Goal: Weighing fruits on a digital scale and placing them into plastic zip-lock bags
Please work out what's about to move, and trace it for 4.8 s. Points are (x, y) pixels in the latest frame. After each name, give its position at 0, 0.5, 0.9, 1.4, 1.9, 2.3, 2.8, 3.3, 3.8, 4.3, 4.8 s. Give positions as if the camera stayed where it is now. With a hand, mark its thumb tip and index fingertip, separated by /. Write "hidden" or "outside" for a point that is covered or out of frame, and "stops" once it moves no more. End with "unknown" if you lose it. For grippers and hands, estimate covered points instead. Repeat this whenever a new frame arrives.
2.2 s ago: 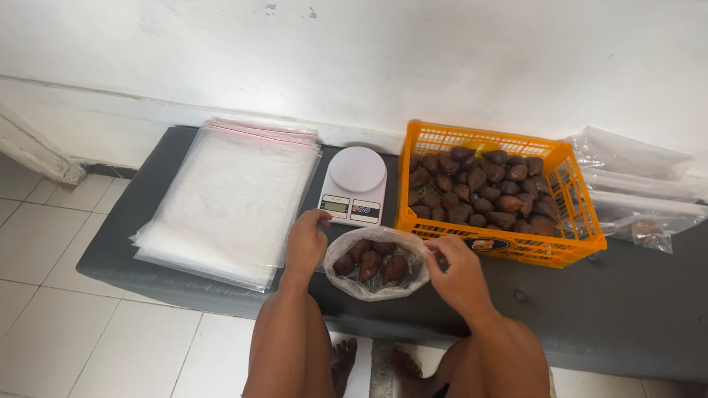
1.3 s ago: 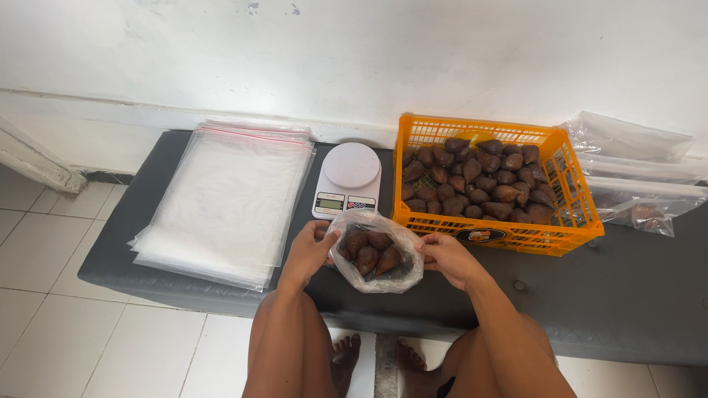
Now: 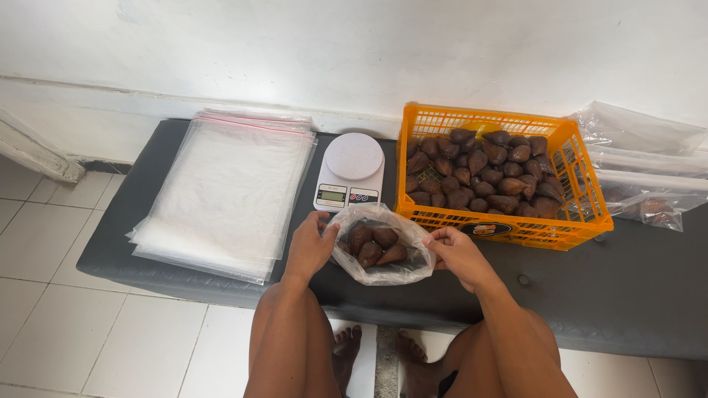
left hand: (335, 226)/(328, 217) (337, 226)/(329, 219) (347, 230)/(332, 219) stops
right hand: (424, 240)/(427, 238) (411, 242)/(408, 241) (391, 258)/(395, 254) (387, 272)/(386, 249) (386, 262)/(393, 243) (385, 246)/(388, 235) (386, 253)/(376, 231) (398, 253)/(389, 233) (374, 247)/(366, 233) (387, 242)/(389, 240) (387, 240)/(383, 237)

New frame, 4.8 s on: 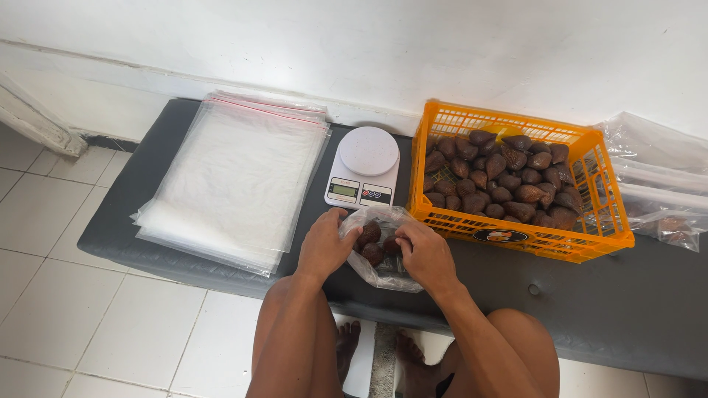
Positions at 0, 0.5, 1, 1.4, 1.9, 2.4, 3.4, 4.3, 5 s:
clear zip-lock bag of brown salak fruit: (382, 248) (382, 247) (383, 247) (382, 248) (387, 247) (387, 249) (389, 249) (394, 240) (407, 236)
left hand: (359, 229)/(346, 214) (359, 229)/(345, 213) (358, 228)/(345, 213) (359, 229)/(346, 213) (359, 228)/(346, 213) (359, 229)/(346, 215) (361, 225)/(347, 214) (327, 233)/(333, 198) (341, 213)/(350, 210)
right hand: (399, 240)/(396, 236) (395, 238)/(393, 239) (401, 239)/(404, 240) (401, 239)/(402, 236) (379, 239)/(362, 233) (379, 239)/(374, 227) (417, 229)/(420, 229) (450, 251)/(452, 243) (482, 235)/(462, 227)

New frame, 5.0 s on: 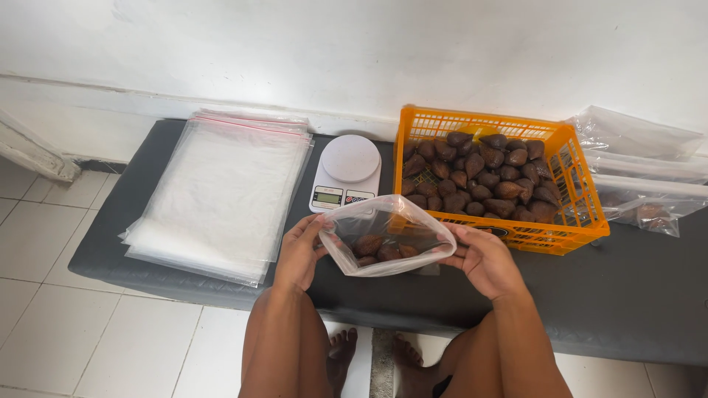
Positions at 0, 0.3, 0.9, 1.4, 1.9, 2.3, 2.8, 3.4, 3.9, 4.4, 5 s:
clear zip-lock bag of brown salak fruit: (386, 237) (397, 235) (393, 250) (399, 243) (393, 249) (397, 234) (395, 249) (395, 244) (381, 242) (381, 230) (382, 222)
left hand: (321, 218)/(330, 215) (329, 231)/(335, 214) (319, 235)/(323, 225) (336, 238)/(336, 215) (314, 234)/(311, 222) (346, 229)/(349, 220) (314, 224)/(318, 215) (319, 231)/(337, 212) (307, 193)/(311, 186) (305, 188)/(305, 190) (310, 190)/(307, 162)
right hand: (458, 231)/(440, 225) (471, 236)/(461, 213) (468, 240)/(464, 228) (469, 247)/(464, 234) (470, 242)/(469, 225) (475, 235)/(460, 215) (492, 233)/(487, 216) (493, 227)/(481, 214) (476, 212)/(473, 207) (471, 199)/(468, 199) (468, 198)/(474, 194)

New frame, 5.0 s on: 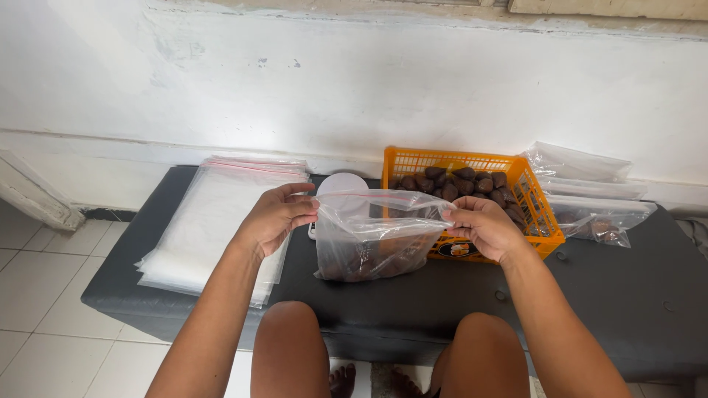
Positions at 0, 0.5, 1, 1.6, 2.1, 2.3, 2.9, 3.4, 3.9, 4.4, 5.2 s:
clear zip-lock bag of brown salak fruit: (376, 235) (373, 231) (361, 221) (363, 221) (368, 224) (366, 224) (352, 219) (364, 229) (367, 232) (367, 230) (368, 236)
left hand: (317, 207)/(313, 188) (301, 197)/(303, 180) (284, 179)/(289, 179) (296, 182)/(303, 182) (308, 190)/(308, 192) (302, 173)/(289, 176) (263, 177)/(258, 184) (308, 207)/(297, 192) (276, 209)/(278, 203) (263, 210)/(263, 210) (251, 239)/(277, 227)
right hand: (444, 214)/(449, 212) (456, 203)/(450, 192) (441, 198)/(435, 196) (435, 191)/(434, 186) (452, 186)/(448, 176) (452, 177)/(453, 172) (443, 195)/(434, 191) (439, 196)/(433, 201) (453, 211)/(453, 209) (473, 197)/(469, 200) (481, 226)/(474, 207)

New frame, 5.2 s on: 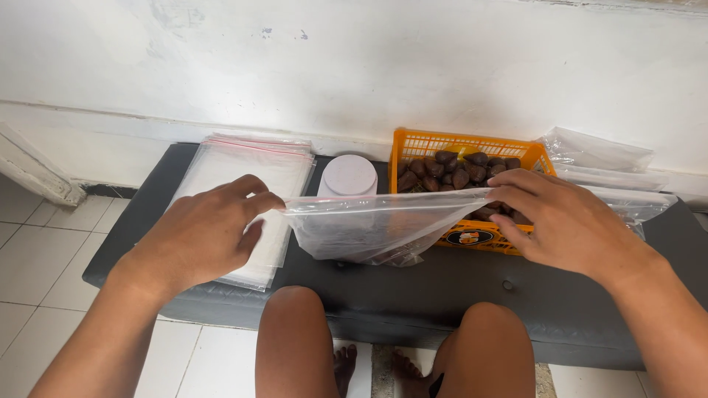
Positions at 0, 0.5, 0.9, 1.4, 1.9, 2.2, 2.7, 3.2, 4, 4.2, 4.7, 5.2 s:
clear zip-lock bag of brown salak fruit: (376, 224) (384, 256) (381, 253) (378, 310) (374, 314) (373, 323) (376, 320) (351, 293) (334, 301) (330, 297) (323, 312) (322, 287)
left hand: (251, 225)/(280, 212) (271, 254)/(285, 238) (275, 248)/(279, 245) (289, 362)/(313, 330) (342, 274)/(339, 280) (303, 263)/(325, 265) (313, 261)/(321, 257) (284, 236)/(296, 229) (252, 366)/(266, 355) (246, 359)/(265, 351) (246, 368)/(260, 361) (241, 357)/(239, 324)
right hand: (497, 216)/(491, 196) (498, 258)/(491, 235) (497, 259)/(494, 244) (480, 334)/(452, 303) (406, 264)/(398, 269) (441, 279)/(418, 265) (404, 273)/(400, 265) (389, 232)/(380, 227) (406, 344)/(400, 340) (423, 340)/(412, 336) (405, 364)/(389, 351) (428, 310)/(418, 315)

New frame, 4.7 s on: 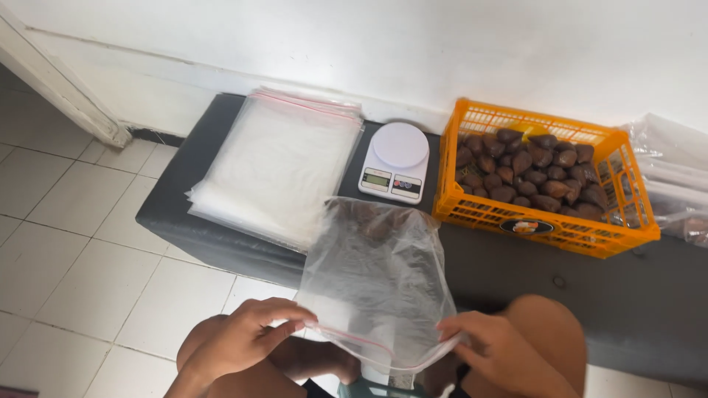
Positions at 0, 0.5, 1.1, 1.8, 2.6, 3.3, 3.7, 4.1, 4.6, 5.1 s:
clear zip-lock bag of brown salak fruit: (377, 282) (377, 256) (374, 275) (368, 273) (368, 273) (371, 272) (372, 277) (373, 276) (372, 273) (372, 265)
left hand: (301, 326)/(316, 322) (297, 315)/(296, 283) (309, 310)/(312, 306) (309, 301)/(317, 302) (318, 300)/(325, 300) (319, 297)/(328, 296) (309, 288)/(315, 288) (303, 287)/(310, 286) (298, 283)/(306, 279) (282, 284)/(281, 303)
right hand: (455, 343)/(439, 329) (485, 293)/(471, 296) (519, 263)/(454, 267) (381, 214)/(356, 216) (360, 240)/(338, 255) (383, 287)/(353, 295) (437, 270)/(426, 253) (447, 283)/(413, 265) (415, 329)/(405, 299) (451, 340)/(437, 330)

